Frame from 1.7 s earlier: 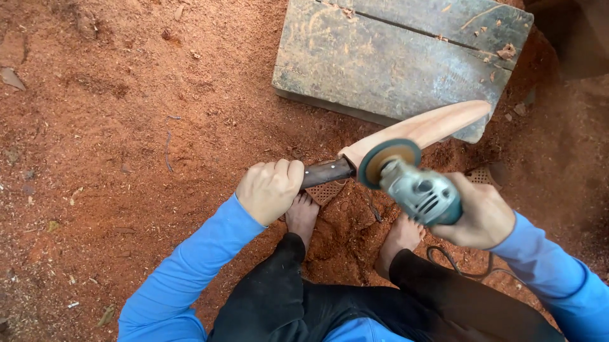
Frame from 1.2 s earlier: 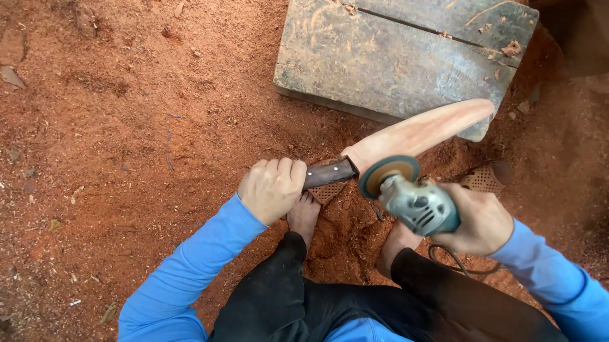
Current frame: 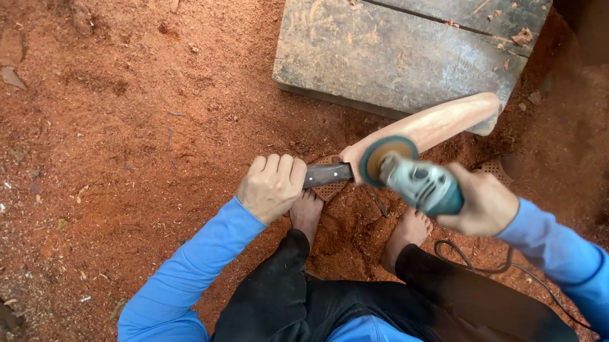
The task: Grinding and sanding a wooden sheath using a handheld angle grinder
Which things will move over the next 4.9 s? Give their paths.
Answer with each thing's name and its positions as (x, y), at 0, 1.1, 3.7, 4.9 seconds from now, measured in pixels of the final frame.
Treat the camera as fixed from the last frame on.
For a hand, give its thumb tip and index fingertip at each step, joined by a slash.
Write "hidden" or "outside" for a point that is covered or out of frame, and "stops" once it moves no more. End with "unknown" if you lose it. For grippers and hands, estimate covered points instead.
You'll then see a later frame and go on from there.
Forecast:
dark-handled knife in pale wooden sheath: (381, 137) (367, 151) (551, 183) (592, 216)
teal and silver angle grinder: (422, 184) (436, 150) hidden (489, 192)
left hand: (298, 162)/(291, 164) (290, 156)/(288, 158) (428, 182)/(408, 145) (553, 147)/(490, 126)
right hand: (438, 213)/(437, 177) (443, 191)/(446, 143) unknown

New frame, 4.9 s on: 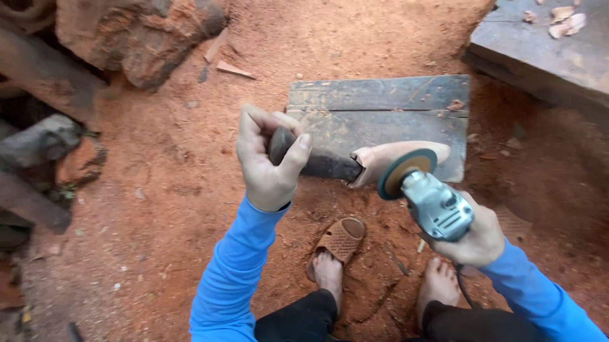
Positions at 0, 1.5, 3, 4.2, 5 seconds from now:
dark-handled knife in pale wooden sheath: (371, 161) (394, 153) (337, 165) (355, 172) (371, 186)
teal and silver angle grinder: (436, 205) hidden (402, 202) (451, 201) (482, 219)
left hand: (305, 132)/(281, 131) (277, 150)/(285, 151) (230, 129)/(251, 143) (344, 76)/(352, 106) (432, 185)/(403, 191)

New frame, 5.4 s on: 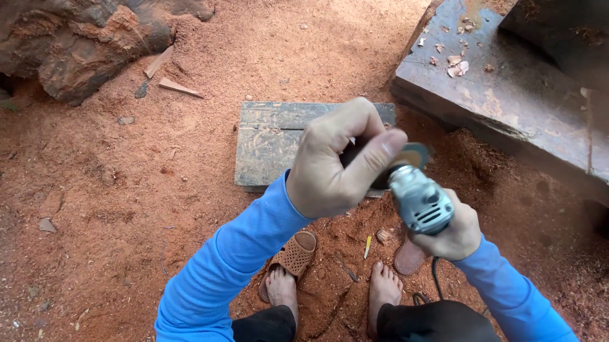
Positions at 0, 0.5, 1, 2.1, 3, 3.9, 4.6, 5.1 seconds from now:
dark-handled knife in pale wooden sheath: (354, 152) (352, 161) (358, 169) (327, 182) (352, 189) (359, 194) (382, 166) (371, 167)
teal and silver angle grinder: (420, 199) (383, 212) (409, 204) (405, 202) (422, 222) (416, 234) (414, 229) (422, 225)
left hand: (397, 137)/(373, 155) (341, 95)/(333, 119) (360, 124)/(342, 146) (363, 172)/(344, 180) (384, 183)/(364, 187) (391, 194)/(367, 199) (398, 213)/(361, 218) (393, 235)/(356, 242)
right hand: (413, 233)/(422, 193) (384, 235)/(392, 198) (396, 232)/(402, 187) (395, 243)/(404, 204) (415, 247)/(422, 211) (417, 262)/(424, 215) (416, 266)/(417, 220) (422, 263)/(420, 221)

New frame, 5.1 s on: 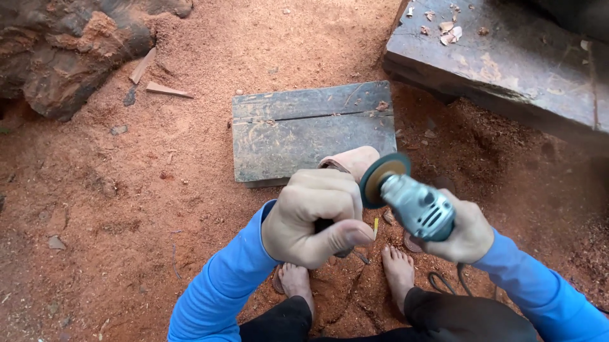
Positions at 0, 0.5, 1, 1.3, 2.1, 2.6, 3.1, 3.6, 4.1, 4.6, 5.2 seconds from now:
dark-handled knife in pale wooden sheath: (347, 163) (354, 168) (358, 175) (367, 171) (345, 173) (314, 183) (329, 188) (321, 186) (321, 186) (305, 202) (308, 186)
teal and silver angle grinder: (419, 206) (414, 202) (408, 196) (397, 213) (388, 214) (441, 188) (432, 192) (356, 231) (359, 225) (358, 196) (376, 202)
left hand: (375, 236)/(339, 244) (352, 249)/(325, 264) (345, 271)/(310, 274) (347, 275)/(303, 275) (278, 215)/(281, 250) (198, 204)/(206, 225) (274, 245)/(279, 230) (283, 250)/(279, 229) (283, 253)/(279, 229) (280, 256)/(275, 227) (277, 232)/(281, 206)
right hand: (421, 244)/(416, 202) (417, 244)/(409, 206) (410, 242)/(402, 208) (406, 252)/(395, 215) (387, 255)/(391, 219) (430, 229)/(433, 200) (428, 226)/(427, 189) (377, 245)/(361, 214) (377, 242)/(364, 212) (373, 224)/(360, 190) (387, 231)/(375, 195)

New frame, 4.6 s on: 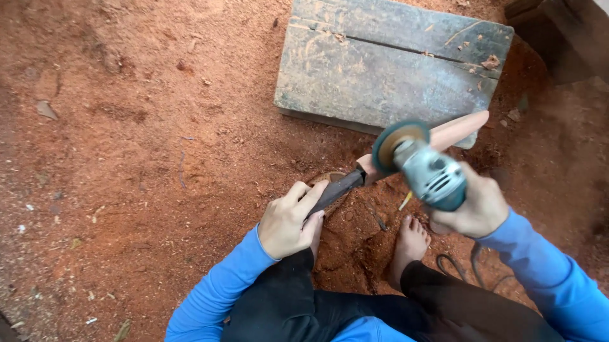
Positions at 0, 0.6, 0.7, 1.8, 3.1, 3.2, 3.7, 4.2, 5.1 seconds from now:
dark-handled knife in pale wooden sheath: (371, 165) (399, 160) (402, 164) (425, 161) (428, 179) (427, 183) (420, 172) (420, 177) (424, 179)
teal and silver angle grinder: (430, 174) (455, 196) (472, 186) (460, 219) (464, 227) (472, 220) (443, 233) (457, 225) (454, 233)
left hand: (318, 214)/(324, 181) (333, 199)/(351, 170) (335, 200)/(357, 173) (340, 190)/(344, 178) (351, 211)/(367, 190) (354, 213)/(367, 191) (335, 202)/(350, 175) (345, 211)/(359, 189) (347, 208)/(363, 187)
right hand: (432, 214)/(437, 169) (451, 233)/(459, 189) (462, 230)/(466, 187) (457, 252)/(477, 212) (455, 265)/(470, 223) (461, 261)/(476, 212) (448, 259)/(462, 221) (455, 265)/(464, 222) (459, 272)/(463, 230)

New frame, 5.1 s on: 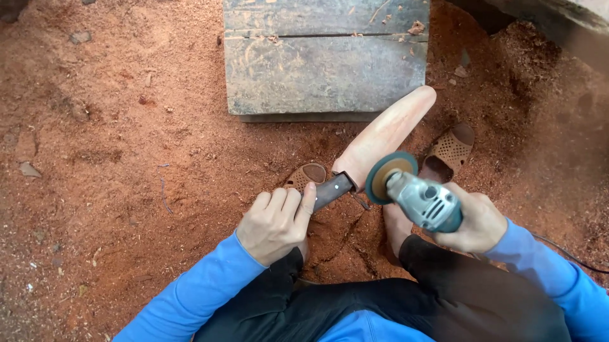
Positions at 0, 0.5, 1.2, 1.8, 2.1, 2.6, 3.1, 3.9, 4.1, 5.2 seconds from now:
dark-handled knife in pale wooden sheath: (362, 156) (363, 154) (371, 136) (361, 130) (361, 132) (346, 124) (318, 130) (317, 143) (324, 132) (332, 136)
teal and silver angle grinder: (423, 200) (415, 181) (393, 182) (389, 189) (382, 183) (396, 163) (369, 168) (376, 134) (376, 166) (397, 169)
left hand: (300, 201)/(309, 177) (299, 192)/(300, 173) (291, 184)/(287, 180) (298, 199)/(294, 199) (299, 203)/(298, 200) (290, 188)/(290, 189) (264, 193)/(262, 196) (273, 202)/(270, 188) stops
right hand: (437, 236)/(431, 195) (427, 222)/(423, 180) (412, 214)/(409, 175) (408, 209)/(405, 172) (403, 204)/(400, 169) (408, 193)/(410, 152) (387, 192)/(376, 153) (374, 179)/(378, 131) (393, 191)/(386, 152) (409, 200)/(401, 156)

